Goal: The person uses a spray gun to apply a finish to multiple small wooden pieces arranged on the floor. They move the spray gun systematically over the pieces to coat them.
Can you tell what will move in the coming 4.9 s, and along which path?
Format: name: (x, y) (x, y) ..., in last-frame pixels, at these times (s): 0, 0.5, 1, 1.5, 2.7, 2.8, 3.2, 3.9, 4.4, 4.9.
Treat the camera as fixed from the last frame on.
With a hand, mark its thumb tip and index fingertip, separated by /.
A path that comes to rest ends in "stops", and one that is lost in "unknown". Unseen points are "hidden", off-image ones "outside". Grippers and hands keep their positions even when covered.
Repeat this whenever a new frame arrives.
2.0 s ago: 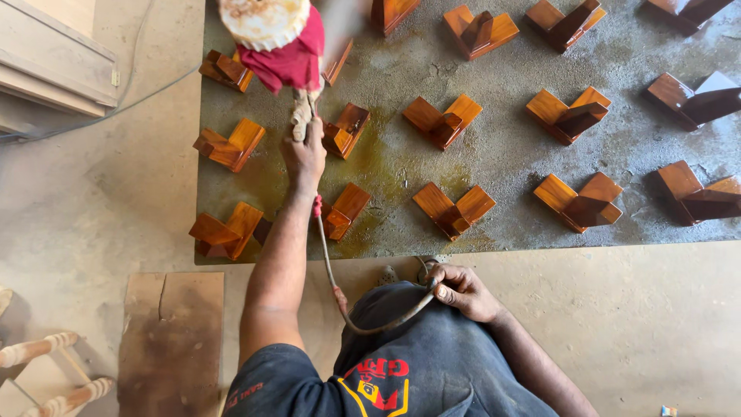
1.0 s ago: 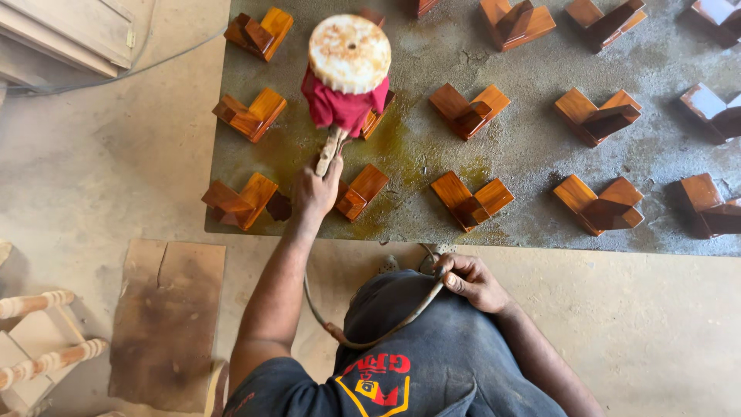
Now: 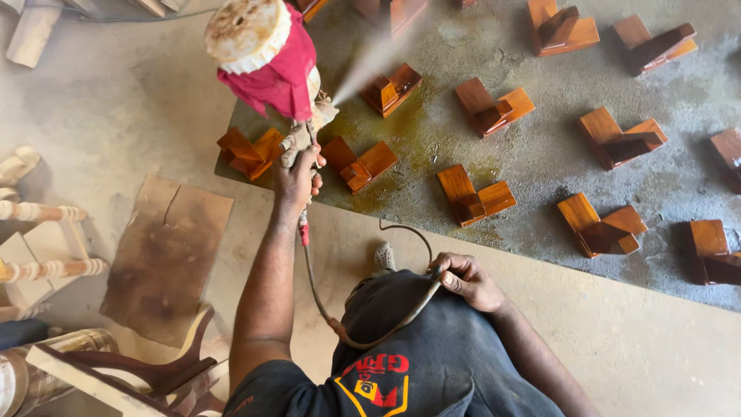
spray gun with white cup and red cloth: (276, 79) (259, 54) (240, 102) (239, 162) (418, 201) (406, 213) (413, 233) (426, 312) (333, 305) (347, 316)
thin air hose: (388, 334) (373, 312) (351, 321) (382, 372) (399, 409) (403, 406) (443, 408) outside (436, 393) outside
left hand: (313, 150)/(315, 154) (290, 116)/(295, 125) (268, 161)/(273, 166) (288, 215)/(293, 212) (393, 246)/(387, 235) (384, 255)/(374, 244) (417, 276)/(413, 269) (416, 346)/(403, 331) (360, 328)/(354, 322) (362, 353)/(359, 348)
right hand: (443, 281)/(439, 282) (435, 270)/(431, 269) (417, 271)/(416, 273) (437, 306)/(434, 306) (450, 361)/(448, 363) (454, 357)/(450, 358) (484, 353)/(480, 355) (478, 381)/(473, 378) (446, 389)/(440, 383) (450, 401)/(450, 400)

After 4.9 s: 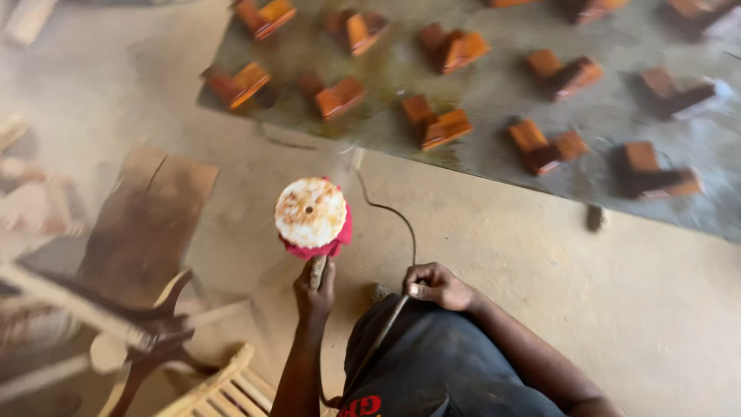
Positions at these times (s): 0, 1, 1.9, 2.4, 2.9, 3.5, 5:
spray gun with white cup and red cloth: (315, 229) (192, 230) (220, 212) (270, 207) (304, 203) (304, 239) (404, 240)
thin air hose: (380, 338) (393, 332) (364, 360) (394, 338) (437, 344) (459, 388) (469, 406)
left hand: (328, 264)/(326, 261) (264, 250)/(270, 244) (264, 251)/(271, 252) (312, 250)/(318, 234) (349, 245)/(355, 228) (349, 282)/(353, 278) (417, 278)/(410, 272)
right hand: (409, 293)/(409, 297) (416, 284)/(416, 288) (411, 296)/(414, 302) (418, 316)/(419, 319) (468, 319)/(467, 322) (494, 327)/(492, 329) (519, 346)/(514, 350)

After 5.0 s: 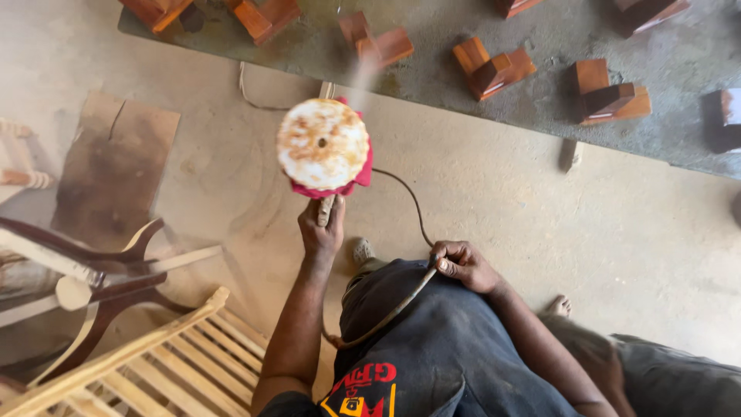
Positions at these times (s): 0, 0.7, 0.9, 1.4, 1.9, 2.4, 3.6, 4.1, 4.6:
spray gun with white cup and red cloth: (325, 162) (397, 148) (395, 128) (374, 92) outside outside outside outside outside
thin air hose: (388, 319) (446, 320) (450, 314) (428, 275) (414, 238) (438, 196) (421, 149) (401, 111) (399, 96)
left hand: (339, 200)/(335, 196) (392, 189)/(375, 183) (394, 188)/(383, 182) (383, 137)/(374, 130) (411, 63)/(409, 52) (434, 29)/(430, 24) outside outside outside
right hand: (439, 264)/(437, 269) (483, 259)/(480, 264) (490, 255)/(486, 262) (487, 224)/(480, 230) (480, 200)/(471, 208) (499, 160)/(491, 169) (502, 105)/(494, 114) (480, 95)/(475, 103) (475, 89)/(469, 96)

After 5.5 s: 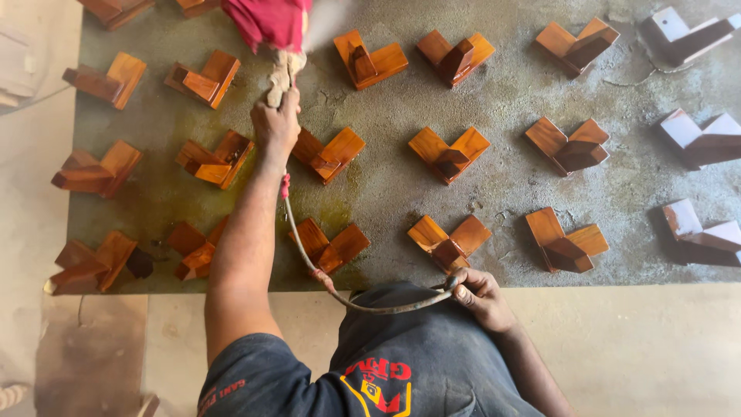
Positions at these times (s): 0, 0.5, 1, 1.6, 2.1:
spray gun with white cup and red cloth: (276, 29) outside outside outside outside
thin air hose: (376, 310) (376, 291) (393, 224) (379, 232) (377, 244)
left hand: (293, 89)/(295, 98) (299, 33)/(301, 41) outside outside outside/(334, 7)
right hand: (457, 291)/(454, 291) (456, 282)/(453, 283) (454, 268)/(443, 263) stops

